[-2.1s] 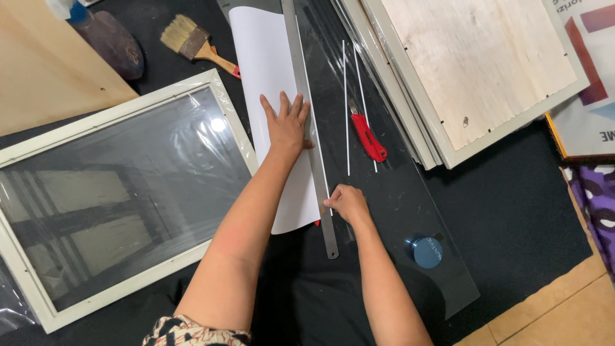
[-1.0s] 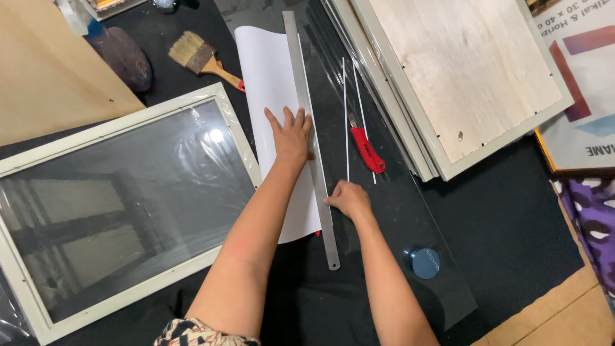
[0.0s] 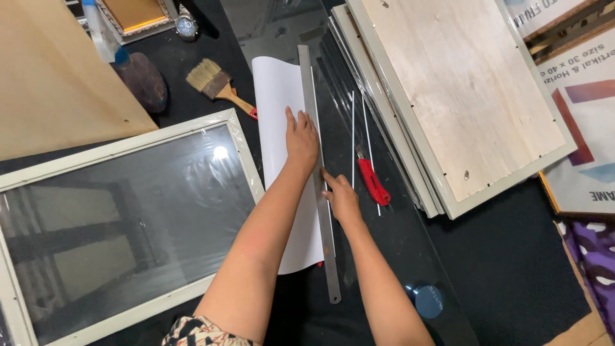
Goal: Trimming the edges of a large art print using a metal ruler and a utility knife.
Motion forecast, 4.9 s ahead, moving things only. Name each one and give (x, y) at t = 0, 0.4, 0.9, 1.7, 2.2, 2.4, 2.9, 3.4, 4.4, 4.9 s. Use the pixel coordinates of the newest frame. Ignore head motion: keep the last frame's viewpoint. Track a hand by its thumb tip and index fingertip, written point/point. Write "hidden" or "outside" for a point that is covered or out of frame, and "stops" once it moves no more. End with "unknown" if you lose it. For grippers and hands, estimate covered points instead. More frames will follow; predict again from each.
red utility knife: (371, 179) (371, 179) (371, 179) (371, 179) (371, 179) (371, 179) (371, 179) (363, 141) (318, 89) (321, 101)
left hand: (308, 142)/(312, 123) (307, 143)/(311, 123) (305, 143)/(311, 123) (305, 139)/(312, 119) (304, 134)/(310, 114) (303, 135)/(311, 114) (307, 153)/(312, 115) (306, 144)/(312, 115) (307, 129)/(310, 111) (307, 128)/(310, 111)
right hand: (323, 193)/(322, 171) (325, 194)/(323, 170) (325, 194)/(323, 170) (324, 197)/(322, 172) (324, 196)/(323, 170) (324, 196)/(324, 170) (325, 194)/(324, 170) (358, 145)/(365, 136) (317, 95)/(319, 79) (319, 107)/(323, 92)

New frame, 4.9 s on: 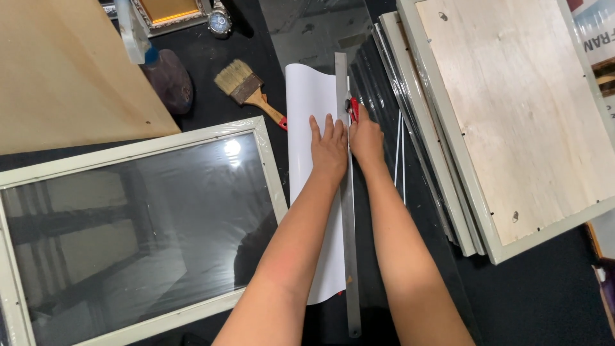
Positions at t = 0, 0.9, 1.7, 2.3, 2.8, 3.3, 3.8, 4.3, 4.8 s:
red utility knife: (356, 115) (361, 141) (354, 102) (357, 135) (362, 97) (353, 106) (368, 111) (355, 100) (364, 108)
right hand: (354, 124)/(359, 106) (361, 148)/(363, 131) (353, 109)/(356, 92) (355, 143)/(356, 125) (361, 104)/(365, 85) (352, 116)/(356, 99) (365, 122)/(371, 103) (354, 107)/(356, 90) (362, 117)/(367, 98)

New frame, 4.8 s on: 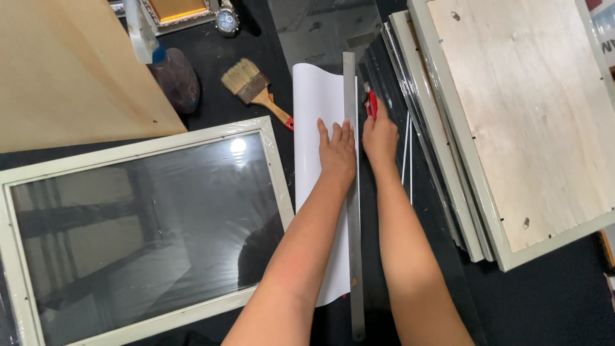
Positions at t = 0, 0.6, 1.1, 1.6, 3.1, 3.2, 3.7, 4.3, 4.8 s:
red utility knife: (374, 110) (363, 111) (369, 97) (363, 121) (367, 144) (367, 145) (367, 159) (365, 180) (366, 198)
right hand: (372, 119)/(376, 99) (363, 120)/(365, 102) (367, 106)/(372, 88) (363, 131)/(364, 113) (362, 153)/(365, 132) (362, 153)/(365, 133) (366, 168)/(368, 149) (366, 191)/(369, 169) (365, 210)/(370, 188)

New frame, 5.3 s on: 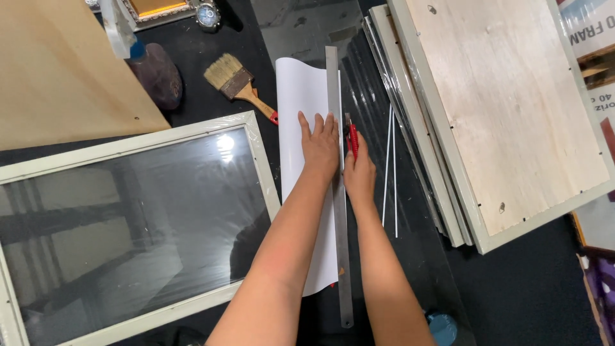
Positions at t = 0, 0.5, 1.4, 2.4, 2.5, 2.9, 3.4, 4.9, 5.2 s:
red utility knife: (355, 142) (349, 140) (351, 196) (348, 144) (348, 154) (351, 198) (350, 202) (348, 207) (352, 217)
left hand: (326, 146)/(335, 122) (327, 143)/(334, 122) (324, 147)/(335, 122) (328, 146)/(335, 123) (326, 148)/(334, 123) (324, 150)/(335, 124) (330, 167)/(339, 154) (331, 192)/(339, 169) (331, 203)/(339, 167)
right hand: (351, 153)/(357, 131) (347, 149)/(351, 127) (350, 208)/(353, 185) (346, 154)/(349, 133) (346, 164)/(349, 143) (349, 210)/(353, 187) (348, 215)/(352, 191) (347, 217)/(351, 197) (352, 227)/(355, 207)

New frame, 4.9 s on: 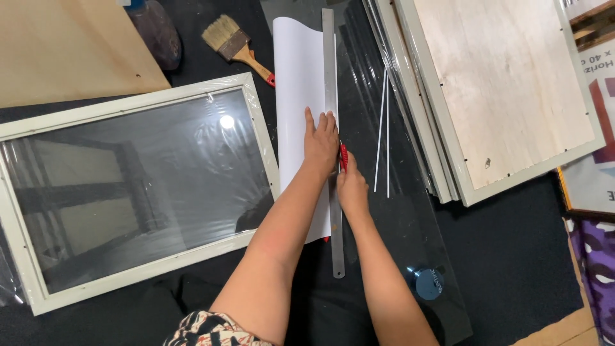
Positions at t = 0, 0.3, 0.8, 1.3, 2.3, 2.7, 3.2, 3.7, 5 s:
long metal ruler: (333, 143) (335, 141) (335, 139) (334, 137) (334, 143) (335, 139) (333, 131) stops
red utility knife: (344, 161) (348, 170) (363, 137) (368, 193) (362, 156) (358, 146) (356, 134) stops
left hand: (328, 148)/(336, 126) (328, 158)/(336, 122) (330, 167)/(335, 119) (330, 169)/(335, 119) (331, 190)/(338, 143) (331, 185)/(338, 140) (330, 176)/(336, 132) (333, 181)/(337, 133) (334, 159)/(341, 126)
right hand: (344, 171)/(347, 152) (348, 180)/(351, 161) (341, 156)/(369, 125) (343, 204)/(366, 195) (343, 166)/(365, 157) (341, 159)/(361, 148) (342, 147)/(359, 138) stops

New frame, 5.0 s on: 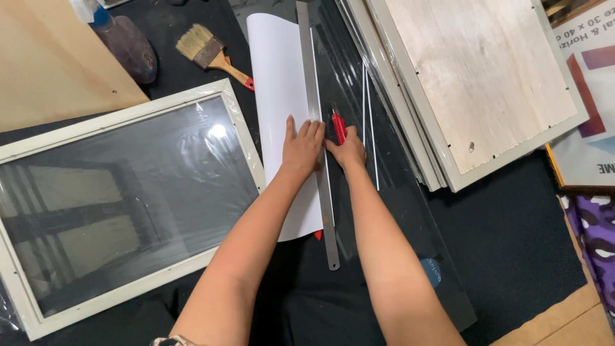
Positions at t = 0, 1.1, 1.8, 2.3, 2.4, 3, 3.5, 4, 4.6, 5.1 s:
red utility knife: (340, 132) (339, 130) (339, 131) (338, 131) (338, 131) (338, 130) (342, 131) (350, 201) (349, 201) (332, 129)
left hand: (318, 161)/(322, 127) (321, 166)/(317, 121) (321, 173)/(317, 121) (312, 160)/(319, 121) (310, 158)/(319, 121) (309, 159)/(319, 121) (312, 163)/(319, 122) (313, 171)/(321, 124) (314, 169)/(321, 125) (319, 155)/(319, 124)
right hand: (327, 143)/(344, 134) (325, 142)/(344, 133) (325, 143)/(343, 133) (325, 143)/(342, 134) (325, 143)/(342, 134) (326, 143)/(342, 134) (326, 145)/(342, 136) (332, 223)/(354, 199) (333, 224)/(353, 201) (328, 131)/(331, 119)

